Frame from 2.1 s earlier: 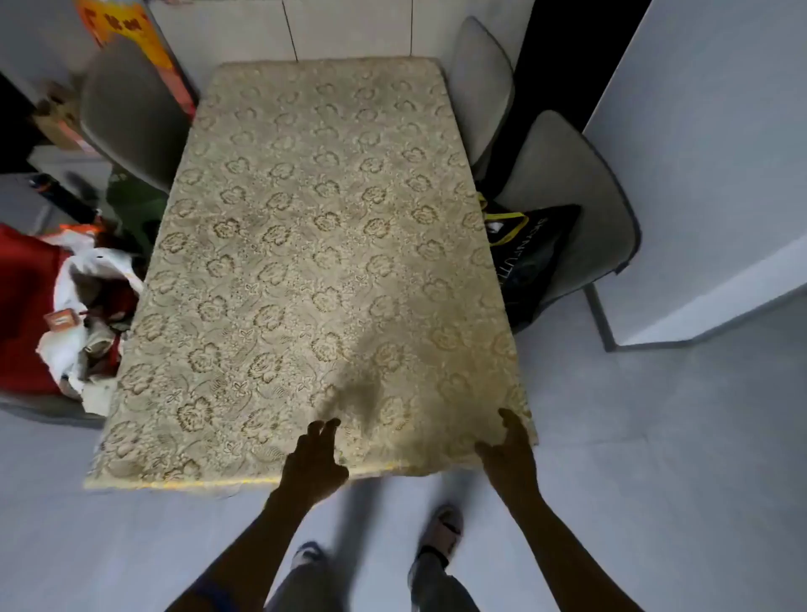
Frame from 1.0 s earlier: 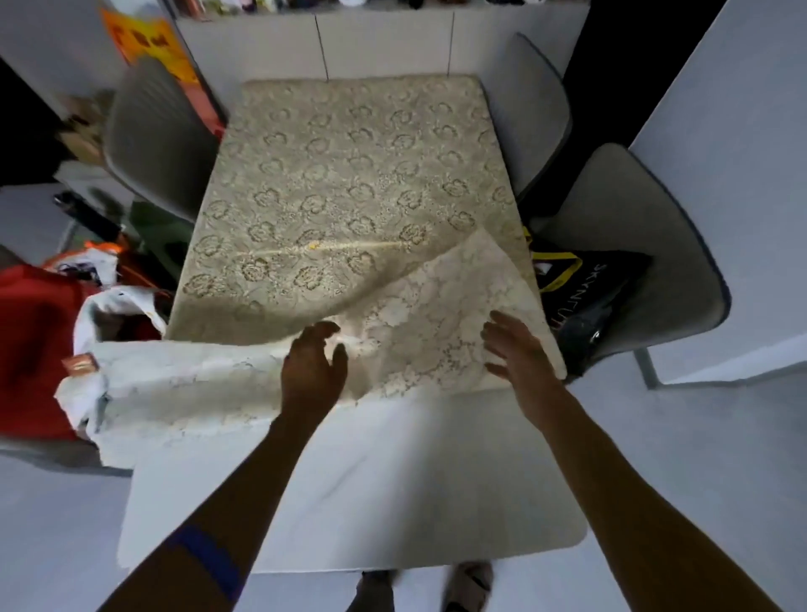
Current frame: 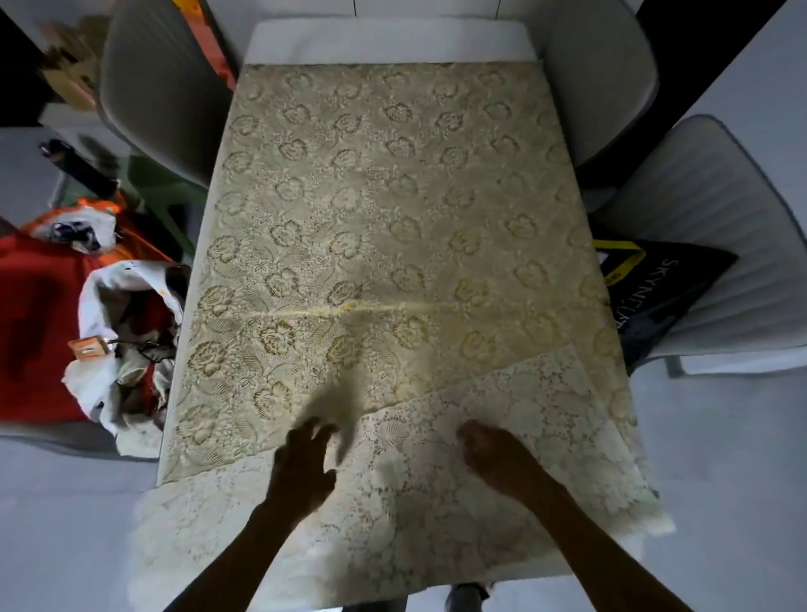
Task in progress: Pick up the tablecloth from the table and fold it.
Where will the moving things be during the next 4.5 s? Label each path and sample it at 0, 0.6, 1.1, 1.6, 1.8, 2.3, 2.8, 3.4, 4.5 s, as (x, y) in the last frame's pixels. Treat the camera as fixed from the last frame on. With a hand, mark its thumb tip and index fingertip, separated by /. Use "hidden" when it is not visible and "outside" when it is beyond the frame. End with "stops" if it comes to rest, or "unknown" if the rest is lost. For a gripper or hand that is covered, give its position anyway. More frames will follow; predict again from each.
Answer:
beige floral lace tablecloth: (393, 309) (403, 319) (411, 275) (408, 274) (391, 293) (391, 308) (411, 304) (424, 327) (402, 283)
left hand: (336, 472)/(335, 429) (326, 496)/(326, 471) (373, 371)/(375, 329) (344, 441)/(349, 435) (333, 483)/(335, 456) (438, 395)/(430, 387) (518, 398)/(486, 339) (502, 407)/(490, 359) (258, 545)/(268, 474)
right hand: (474, 447)/(462, 422) (490, 450)/(495, 442) (502, 362)/(510, 317) (494, 473)/(495, 429) (486, 499)/(483, 467) (534, 405)/(529, 394) (579, 320)/(574, 281) (587, 334)/(587, 321) (377, 481)/(354, 439)

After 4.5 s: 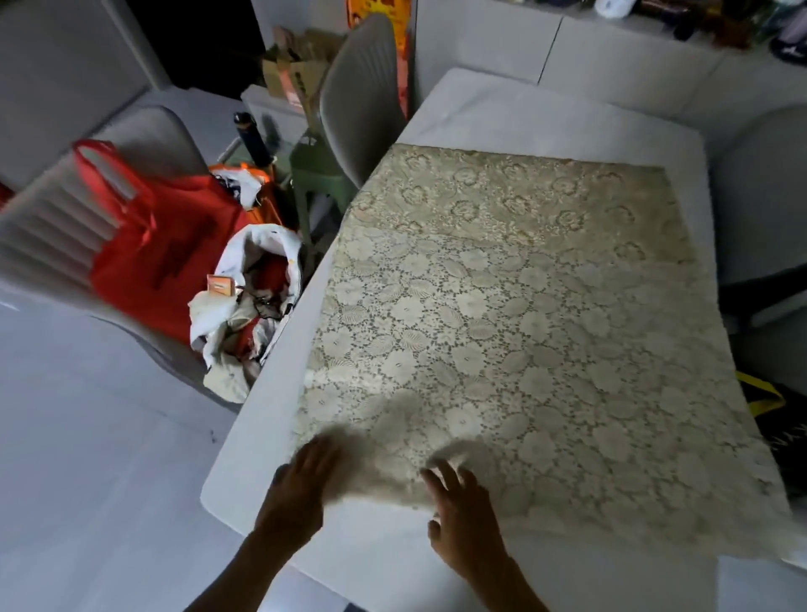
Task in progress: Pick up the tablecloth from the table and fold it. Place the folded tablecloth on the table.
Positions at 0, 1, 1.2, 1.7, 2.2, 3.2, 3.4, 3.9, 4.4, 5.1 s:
beige floral lace tablecloth: (523, 334) outside outside outside outside hidden hidden hidden hidden hidden
left hand: (301, 526)/(330, 462) outside outside outside outside unknown
right hand: (432, 518)/(422, 464) outside outside unknown

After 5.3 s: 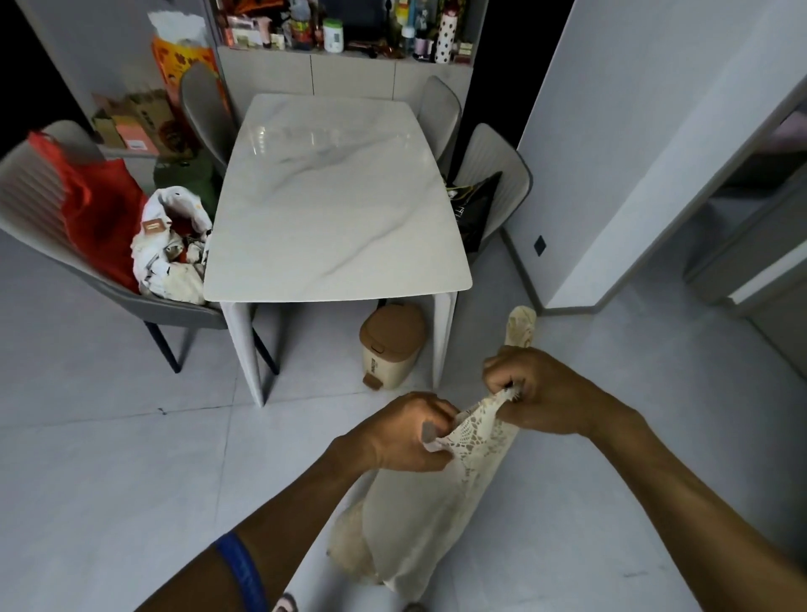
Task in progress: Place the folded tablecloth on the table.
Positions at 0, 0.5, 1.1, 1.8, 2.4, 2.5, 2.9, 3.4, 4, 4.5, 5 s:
beige floral lace tablecloth: (435, 492) (482, 451) (425, 451) (380, 482) (353, 480) (357, 475) (369, 487) (362, 457) (337, 434) (348, 436) (371, 447)
left hand: (451, 453)/(447, 446) (428, 464)/(416, 470) (416, 399)/(413, 399) (303, 427)/(319, 421) (307, 434)/(317, 429) (318, 423)/(322, 424) (287, 400)/(294, 403) (225, 401)/(229, 405) (361, 385)/(367, 381) (365, 379)/(370, 375) (366, 360)/(370, 356)
right hand: (502, 409)/(520, 400) (538, 387)/(555, 378) (411, 408)/(421, 400) (376, 398)/(382, 404) (405, 415)/(395, 417) (399, 417)/(391, 427) (405, 472)/(392, 459) (408, 425)/(426, 443) (392, 367)/(397, 388) (372, 361)/(380, 381) (385, 384)/(387, 365)

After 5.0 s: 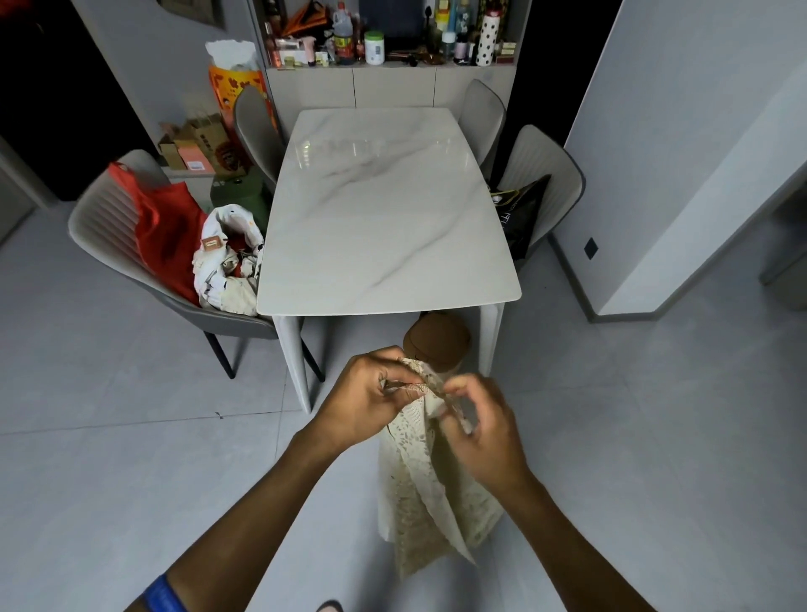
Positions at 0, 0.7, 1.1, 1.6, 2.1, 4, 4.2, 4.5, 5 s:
beige floral lace tablecloth: (429, 480) (371, 440) (344, 446) (360, 452) (333, 485) (261, 431) (285, 432) (285, 423) (343, 430)
left hand: (421, 388)/(426, 382) (319, 338)/(320, 337) (263, 309)/(263, 309) (298, 364)/(304, 358) (272, 384)/(277, 376) (174, 293)/(178, 288) (133, 286)/(138, 281) (131, 294)/(134, 293) (143, 366)/(137, 364)
right hand: (440, 411)/(443, 392) (455, 433)/(464, 437) (442, 452)/(447, 460) (470, 527)/(477, 535) (389, 529)/(373, 510) unknown

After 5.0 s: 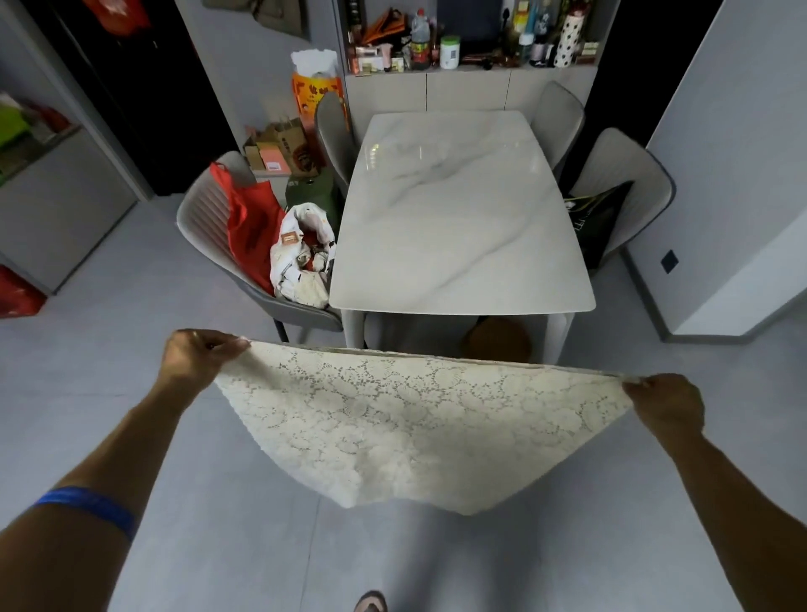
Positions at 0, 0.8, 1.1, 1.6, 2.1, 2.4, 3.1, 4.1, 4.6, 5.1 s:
beige floral lace tablecloth: (422, 423) (436, 418) (430, 428) (427, 436) (419, 425) (427, 423) (422, 437) (422, 454) (445, 445) (458, 470)
left hand: (250, 345)/(244, 343) (256, 374)/(259, 366) (247, 380)/(246, 384) (252, 414)/(255, 413) (240, 385)/(244, 385) (252, 383)/(253, 388) (241, 381)/(262, 386) (247, 445)/(272, 440) (357, 411)/(378, 399) (452, 485)/(462, 457)
right hand: (633, 383)/(637, 403) (609, 389)/(611, 376) (632, 384)/(628, 387) (644, 385)/(643, 383) (634, 387)/(631, 381) (637, 389)/(626, 383) (617, 391)/(607, 386) (591, 424)/(588, 417) (533, 390)/(531, 404) (447, 447)/(429, 445)

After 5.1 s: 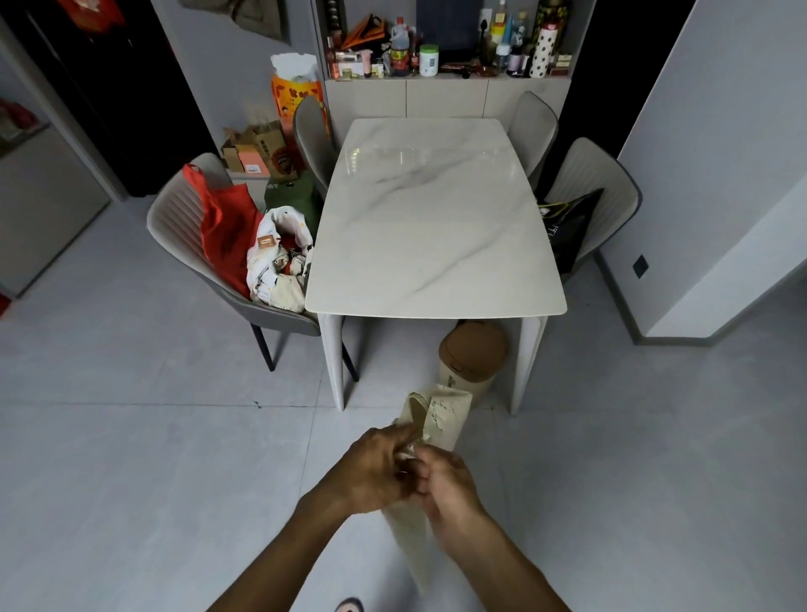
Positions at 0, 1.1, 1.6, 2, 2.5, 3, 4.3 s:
beige floral lace tablecloth: (422, 473) (385, 454) (377, 419) (377, 434) (407, 419) (417, 394) (382, 365)
left hand: (416, 488)/(426, 460) (347, 418)/(399, 388) (304, 391)/(355, 365) (320, 387)/(341, 376) (329, 389)/(325, 384) (303, 370)/(307, 366) (294, 299)/(285, 298)
right hand: (413, 450)/(395, 449) (418, 509)/(430, 512) (483, 443)/(471, 424) (489, 394)/(496, 396) (497, 350)/(515, 346) (510, 331)/(511, 313) (469, 309)/(458, 316)

